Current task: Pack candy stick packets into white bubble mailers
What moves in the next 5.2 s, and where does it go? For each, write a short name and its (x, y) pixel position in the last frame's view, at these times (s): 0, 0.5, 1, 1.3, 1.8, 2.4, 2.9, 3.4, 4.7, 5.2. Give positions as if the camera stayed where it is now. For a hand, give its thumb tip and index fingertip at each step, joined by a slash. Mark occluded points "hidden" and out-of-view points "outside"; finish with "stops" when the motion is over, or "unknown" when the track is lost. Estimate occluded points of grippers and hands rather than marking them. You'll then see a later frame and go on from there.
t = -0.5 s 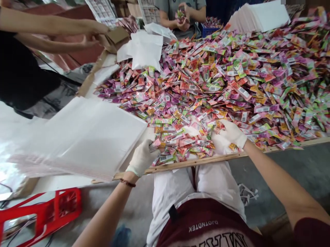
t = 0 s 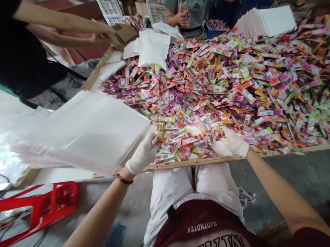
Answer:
bunch of colorful candy stick packets: (185, 143) (189, 143) (191, 142) (190, 142) (187, 144) (185, 145) (191, 148) (190, 151) (193, 141) (194, 137)
left hand: (161, 145)/(161, 140) (166, 140)/(169, 139) (179, 135)/(176, 133) (175, 131)/(174, 127) (173, 133)/(172, 130) unknown
right hand: (218, 138)/(216, 136) (222, 139)/(217, 136) (217, 131)/(218, 126) (213, 123)/(214, 120) (206, 131)/(204, 127) (199, 137)/(199, 135) (210, 154)/(207, 151) (201, 151)/(197, 149) (205, 144)/(203, 138) (203, 144)/(202, 136)

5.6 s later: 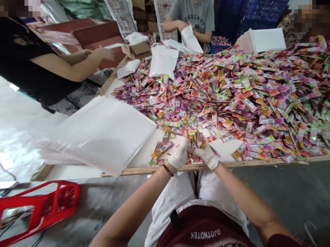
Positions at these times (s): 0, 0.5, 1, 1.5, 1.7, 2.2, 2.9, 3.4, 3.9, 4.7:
bunch of colorful candy stick packets: (194, 144) (170, 151) (184, 150) (196, 149) (197, 146) (198, 148) (207, 130) (199, 105) (202, 137) hidden
white bubble mailer: hidden (125, 134) (163, 134) (174, 138) (173, 136) (174, 134) (174, 131) (199, 126) (201, 136) (193, 154)
right hand: (188, 151)/(189, 142) (165, 152)/(167, 154) (209, 141)/(212, 139) (202, 156)/(196, 144) (196, 153)/(195, 144) (199, 154)/(197, 142) (215, 131)/(211, 131) (213, 104)/(222, 110) (218, 140)/(226, 149) (198, 186)/(191, 187)

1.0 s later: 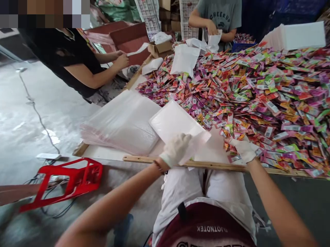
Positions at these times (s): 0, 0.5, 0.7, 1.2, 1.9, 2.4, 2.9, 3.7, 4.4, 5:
bunch of colorful candy stick packets: (197, 146) (209, 147) (210, 144) (210, 146) (223, 129) (219, 103) (218, 134) hidden hidden hidden
white bubble mailer: (178, 129) (187, 134) (187, 131) (187, 130) (189, 127) (214, 124) (216, 134) (205, 152) (204, 157) (203, 155)
left hand: (184, 144)/(187, 142) (201, 140)/(206, 142) (205, 140)/(207, 143) (206, 142)/(207, 140) (211, 119)/(206, 124) (214, 101)/(205, 106) (212, 114)/(211, 119) (199, 180)/(195, 188) (189, 176)/(185, 188) (187, 179)/(199, 176)
right hand: (223, 141)/(226, 138) (213, 155)/(209, 142) (208, 150)/(208, 142) (211, 152)/(210, 140) (232, 130)/(227, 130) (234, 103)/(242, 109) (235, 139)/(242, 149) (208, 183)/(201, 183) (253, 189)/(254, 189) (224, 176)/(214, 174)

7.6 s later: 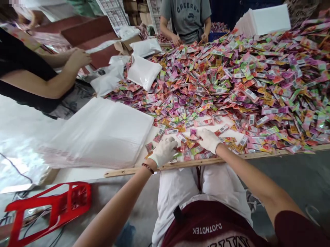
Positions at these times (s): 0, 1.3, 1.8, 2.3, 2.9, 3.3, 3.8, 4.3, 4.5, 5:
bunch of colorful candy stick packets: (189, 146) (205, 144) (209, 143) (198, 145) (209, 149) (212, 145) (210, 140) (198, 148) (199, 149) (185, 148)
left hand: (173, 150)/(176, 148) (181, 135)/(184, 130) (202, 130)/(199, 128) (197, 137)/(194, 135) (183, 150)/(185, 149) (199, 142)/(195, 136) (200, 141)/(198, 136) (171, 159)/(170, 154) (173, 158)/(173, 155) (162, 150)/(158, 142)

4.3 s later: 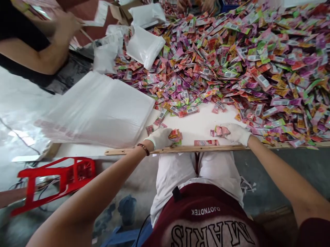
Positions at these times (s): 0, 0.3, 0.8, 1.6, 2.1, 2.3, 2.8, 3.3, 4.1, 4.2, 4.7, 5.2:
bunch of colorful candy stick packets: (199, 135) (199, 136) (186, 134) (183, 121) (185, 118) (188, 125) (198, 125) (197, 128) (200, 129) (202, 129) (203, 130) (203, 132)
white bubble mailer: hidden hidden hidden hidden hidden hidden (124, 109) (134, 113) (174, 117) (173, 112) stops
left hand: (171, 143)/(169, 138) (172, 143)/(172, 139) (161, 133)/(158, 125) (169, 116)/(176, 115) (180, 120)/(178, 115) (189, 116)/(195, 119) (143, 129)/(150, 122) (132, 130)/(138, 127) (194, 124)/(197, 127) (197, 124)/(199, 126) (199, 125)/(199, 124) (200, 125)/(202, 126)
right hand: (222, 136)/(218, 128) (223, 138)/(219, 129) (212, 143)/(205, 135) (195, 128)/(192, 121) (193, 125)/(193, 123) (184, 131)/(184, 119) (193, 128)/(192, 125) (193, 132)/(193, 127) (202, 136)/(201, 127) (200, 133)/(201, 126) (202, 134)/(201, 125) (201, 124)/(199, 124)

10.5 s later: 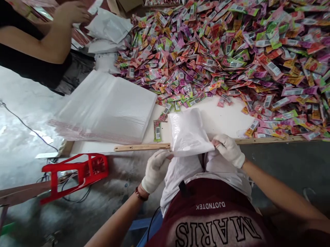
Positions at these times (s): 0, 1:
left hand: (169, 157)/(174, 155) (164, 148)/(162, 147)
right hand: (215, 142)/(214, 147) (197, 141)/(199, 128)

